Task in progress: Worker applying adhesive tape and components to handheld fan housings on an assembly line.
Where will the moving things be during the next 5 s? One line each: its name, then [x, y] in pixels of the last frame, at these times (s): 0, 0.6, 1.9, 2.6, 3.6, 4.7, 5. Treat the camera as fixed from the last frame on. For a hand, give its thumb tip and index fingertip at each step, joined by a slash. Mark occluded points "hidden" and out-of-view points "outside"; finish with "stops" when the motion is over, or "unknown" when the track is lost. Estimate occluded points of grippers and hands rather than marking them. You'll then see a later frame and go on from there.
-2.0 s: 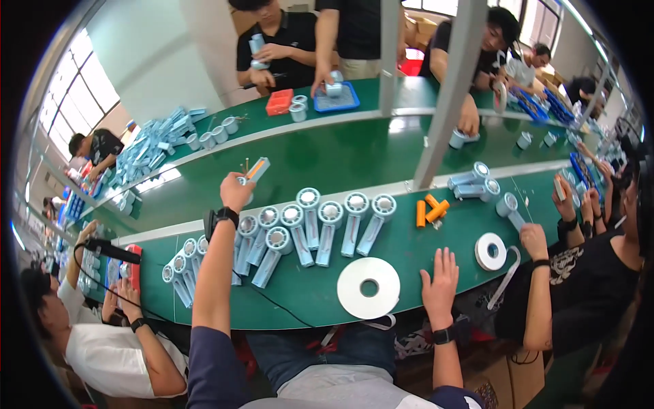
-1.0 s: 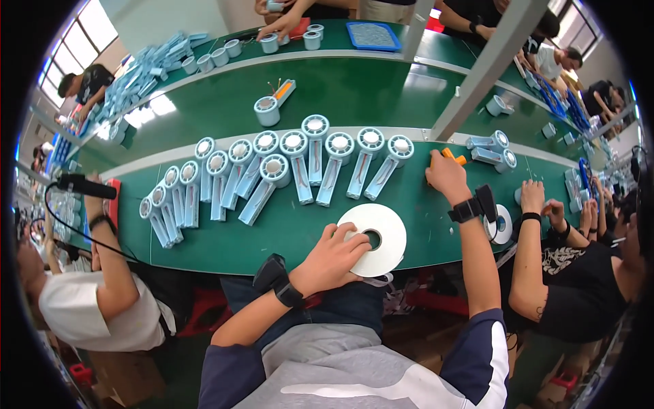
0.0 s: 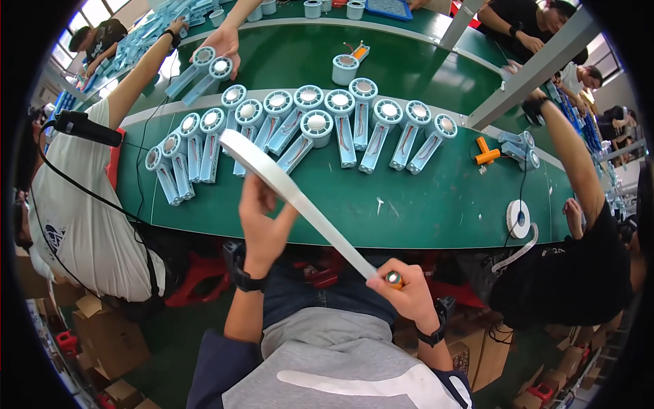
white tape roll: [257, 166] [303, 218] [338, 222] [334, 239] [445, 235] [455, 234] [455, 234]
orange battery: [393, 279] [432, 220] [442, 203] [393, 241] [509, 219] [420, 250] [389, 214]
light blue fan housing: [433, 142] [433, 142] [433, 142] [433, 142] [433, 142] [337, 222] [343, 223]
left hand: [304, 206]/[279, 174] [332, 253]/[314, 216] [346, 267]/[337, 229] [334, 280]/[337, 247] [437, 267]/[451, 241] [313, 225]/[322, 201] [316, 228]/[328, 215]
right hand: [375, 277]/[379, 267] [435, 217]/[444, 195] [441, 204]/[447, 196] [386, 226]/[381, 216] [525, 208]/[519, 201] [431, 232]/[427, 221] [396, 200]/[391, 188]

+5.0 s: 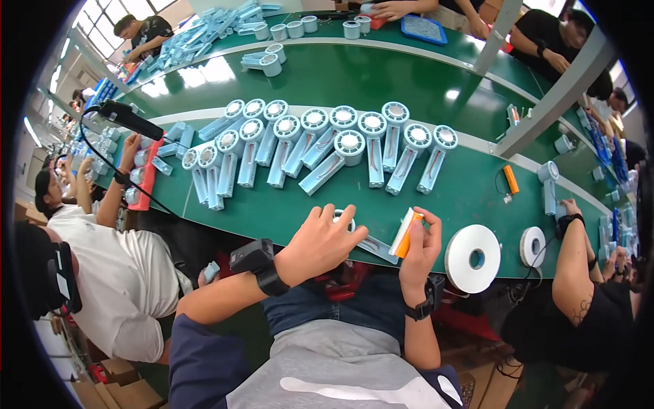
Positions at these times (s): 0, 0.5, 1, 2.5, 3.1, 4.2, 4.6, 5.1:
white tape roll: [473, 259] [473, 259] [473, 259] [473, 259] [473, 259] [443, 280] [420, 304] [382, 304]
orange battery: [408, 234] [390, 234] [409, 239] [376, 242] stops
light blue fan housing: [364, 239] [350, 234] [367, 241] [370, 240] [365, 240] stops
left hand: [338, 242]/[350, 230] [349, 244]/[344, 238] [359, 248]/[351, 243] [367, 227]/[365, 225] [365, 241]/[360, 230] [426, 291]/[426, 259] [413, 306]/[411, 296] [361, 311]/[358, 297]
right hand: [416, 221]/[413, 210] [397, 223]/[401, 211] [427, 239]/[442, 223] [410, 244]/[402, 230] [407, 227]/[405, 218] [386, 245]/[388, 223] [421, 243]/[422, 228] [417, 262]/[415, 239]

